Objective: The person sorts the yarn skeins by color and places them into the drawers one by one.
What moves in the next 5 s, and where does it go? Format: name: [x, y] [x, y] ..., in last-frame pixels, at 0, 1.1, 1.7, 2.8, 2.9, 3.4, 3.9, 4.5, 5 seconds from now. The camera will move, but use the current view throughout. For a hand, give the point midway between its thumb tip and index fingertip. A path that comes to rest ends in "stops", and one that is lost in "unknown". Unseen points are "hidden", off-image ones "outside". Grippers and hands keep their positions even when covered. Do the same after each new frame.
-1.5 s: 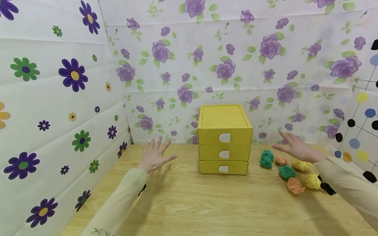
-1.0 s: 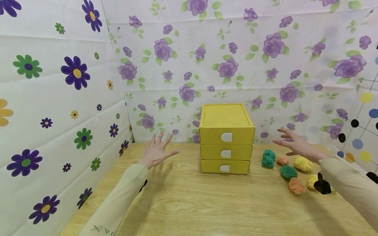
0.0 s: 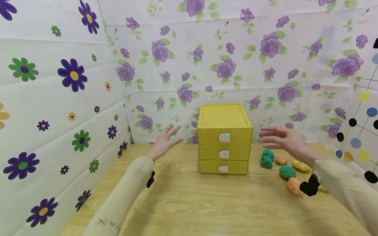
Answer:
top yellow drawer with white tab: [224, 136] [224, 136] [224, 136] [225, 136] [225, 136] [225, 138] [225, 141] [225, 144] [226, 147]
left hand: [179, 131] [194, 121] [197, 120] stops
right hand: [259, 133] [238, 134] [233, 136] [227, 136] [227, 136] [228, 137] [228, 141] [230, 143] [231, 146]

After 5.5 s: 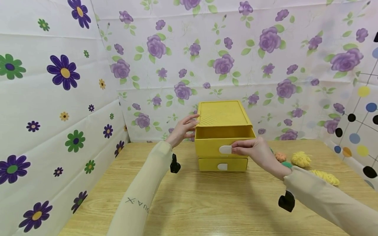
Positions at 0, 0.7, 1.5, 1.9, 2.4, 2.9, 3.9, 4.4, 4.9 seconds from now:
right hand: [230, 147] [240, 144] [267, 133] [272, 134] [275, 144] [276, 151] [278, 166] [278, 165] [278, 155]

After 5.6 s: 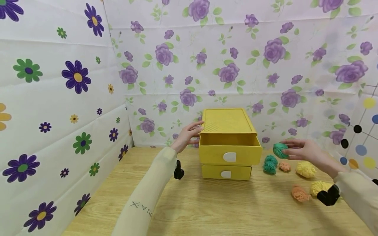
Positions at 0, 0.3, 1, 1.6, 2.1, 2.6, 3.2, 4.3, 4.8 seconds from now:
round green yarn ball: [281, 151] [277, 145] [270, 134] [252, 130] [237, 129] [224, 131] [215, 136] [210, 144] [210, 144]
right hand: [277, 145] [274, 140] [267, 130] [249, 125] [235, 125] [220, 127] [212, 130] [229, 123] [248, 117]

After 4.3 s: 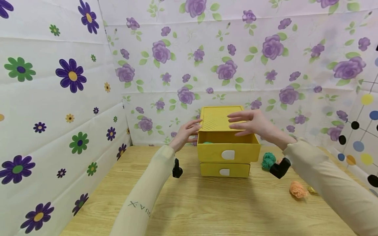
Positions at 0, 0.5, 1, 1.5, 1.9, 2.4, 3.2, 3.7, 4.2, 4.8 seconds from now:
long twisted green yarn skein: [269, 161] [269, 161] [269, 161] [269, 161] [269, 161] [269, 161] [269, 161] [268, 162] [268, 160] [270, 154]
right hand: [227, 121] [246, 115] [260, 122] [265, 133] [267, 143] [266, 150] [263, 157] [263, 160] [268, 160] [270, 152]

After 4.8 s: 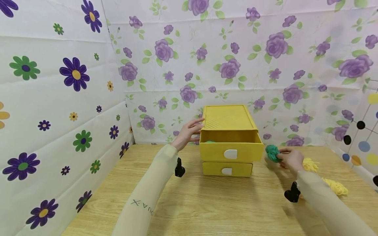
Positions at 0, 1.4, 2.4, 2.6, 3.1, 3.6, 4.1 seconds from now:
long twisted green yarn skein: [273, 153] [275, 132] [271, 116] [266, 114] [252, 120] [244, 126] [242, 140]
right hand: [273, 152] [278, 132] [275, 117] [272, 116] [260, 120] [252, 124] [249, 126]

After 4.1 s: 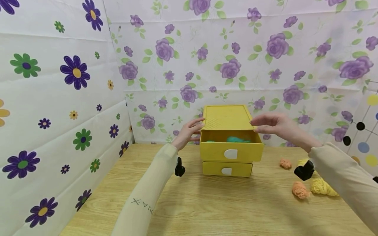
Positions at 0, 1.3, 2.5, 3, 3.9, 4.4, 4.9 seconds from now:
top yellow drawer with white tab: [232, 151] [232, 151] [231, 152] [230, 150] [229, 141] [229, 138] [229, 138]
right hand: [250, 126] [247, 134] [234, 152] [233, 150] [231, 140] stops

